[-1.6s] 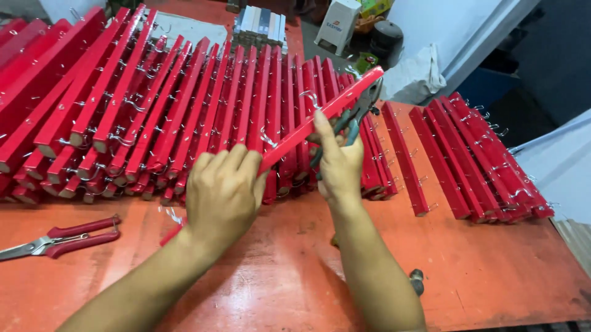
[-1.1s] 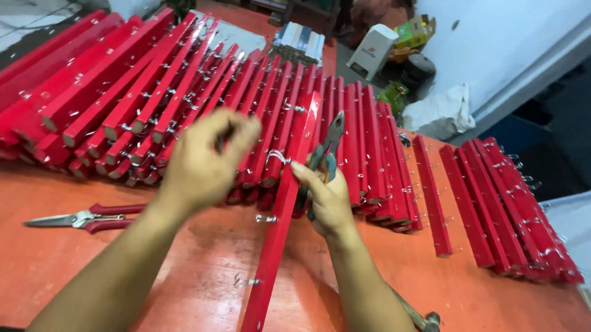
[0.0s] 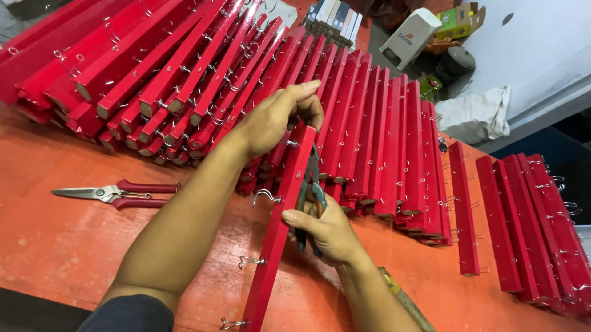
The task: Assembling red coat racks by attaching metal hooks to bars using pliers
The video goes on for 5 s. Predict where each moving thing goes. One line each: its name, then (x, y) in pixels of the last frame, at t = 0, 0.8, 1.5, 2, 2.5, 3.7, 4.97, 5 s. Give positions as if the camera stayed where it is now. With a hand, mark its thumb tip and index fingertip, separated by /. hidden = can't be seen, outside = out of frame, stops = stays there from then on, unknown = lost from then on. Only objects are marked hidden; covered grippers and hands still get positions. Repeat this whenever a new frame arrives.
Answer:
red wooden bar with metal hooks: (272, 249) (275, 254) (281, 252) (278, 248) (277, 263) (286, 269) (272, 273) (272, 273)
pliers with teal and orange handles: (311, 189) (326, 197) (358, 193) (348, 198) (312, 211) (323, 229) (338, 234) (341, 236)
left hand: (312, 77)/(322, 129) (323, 97)/(323, 137) (331, 123)/(328, 145) (326, 116)/(325, 139) (328, 119)/(325, 148) (286, 226)/(298, 197) (311, 197)/(317, 178) (310, 198)/(317, 179)
right hand: (278, 213)/(289, 207) (321, 210)/(311, 206) (368, 194)/(351, 204) (355, 181)/(339, 210) (311, 209)/(296, 225) (307, 227)/(304, 219) (334, 247)/(322, 243) (339, 249)/(326, 245)

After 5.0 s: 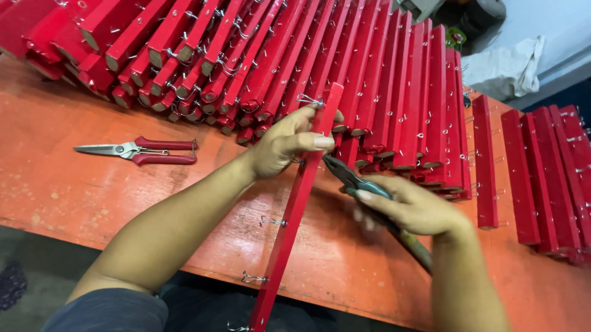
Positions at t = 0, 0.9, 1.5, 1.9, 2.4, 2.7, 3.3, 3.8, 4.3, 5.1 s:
red wooden bar with metal hooks: (291, 219) (288, 221) (286, 220) (290, 219) (290, 224) (291, 229) (290, 239) (292, 238) (278, 227) (280, 217)
pliers with teal and orange handles: (358, 187) (355, 196) (312, 218) (311, 227) (309, 229) (310, 238) (347, 262) (342, 262) (316, 271) (313, 257)
left hand: (328, 144)/(334, 126) (325, 148)/(333, 129) (320, 138)/(319, 131) (311, 116)/(316, 131) (293, 169)/(320, 176) (304, 197)/(310, 177) (315, 218)/(319, 192) (319, 225)/(321, 192) (299, 212)/(300, 175) (286, 157)/(305, 168)
right hand: (357, 199)/(343, 197) (361, 200)/(342, 205) (327, 200)/(302, 237) (289, 242)/(293, 234) (285, 253)/(291, 230) (287, 259)/(294, 241) (357, 269)/(346, 281) (351, 267)/(346, 281) (316, 253)/(317, 297) (311, 260)/(293, 255)

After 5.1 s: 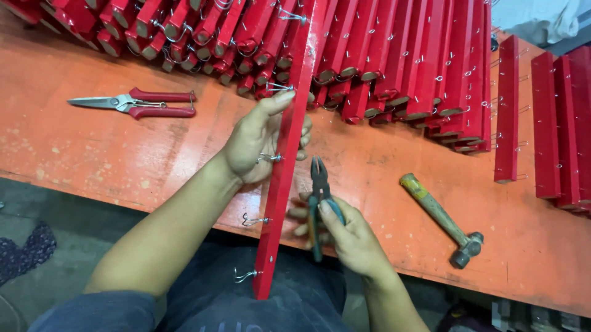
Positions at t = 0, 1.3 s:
red wooden bar with metal hooks: (286, 159) (407, 130)
pliers with teal and orange handles: (321, 201) (436, 140)
left hand: (291, 92)/(311, 105) (342, 176)/(350, 200)
right hand: (319, 203)/(301, 201) (444, 134)/(419, 110)

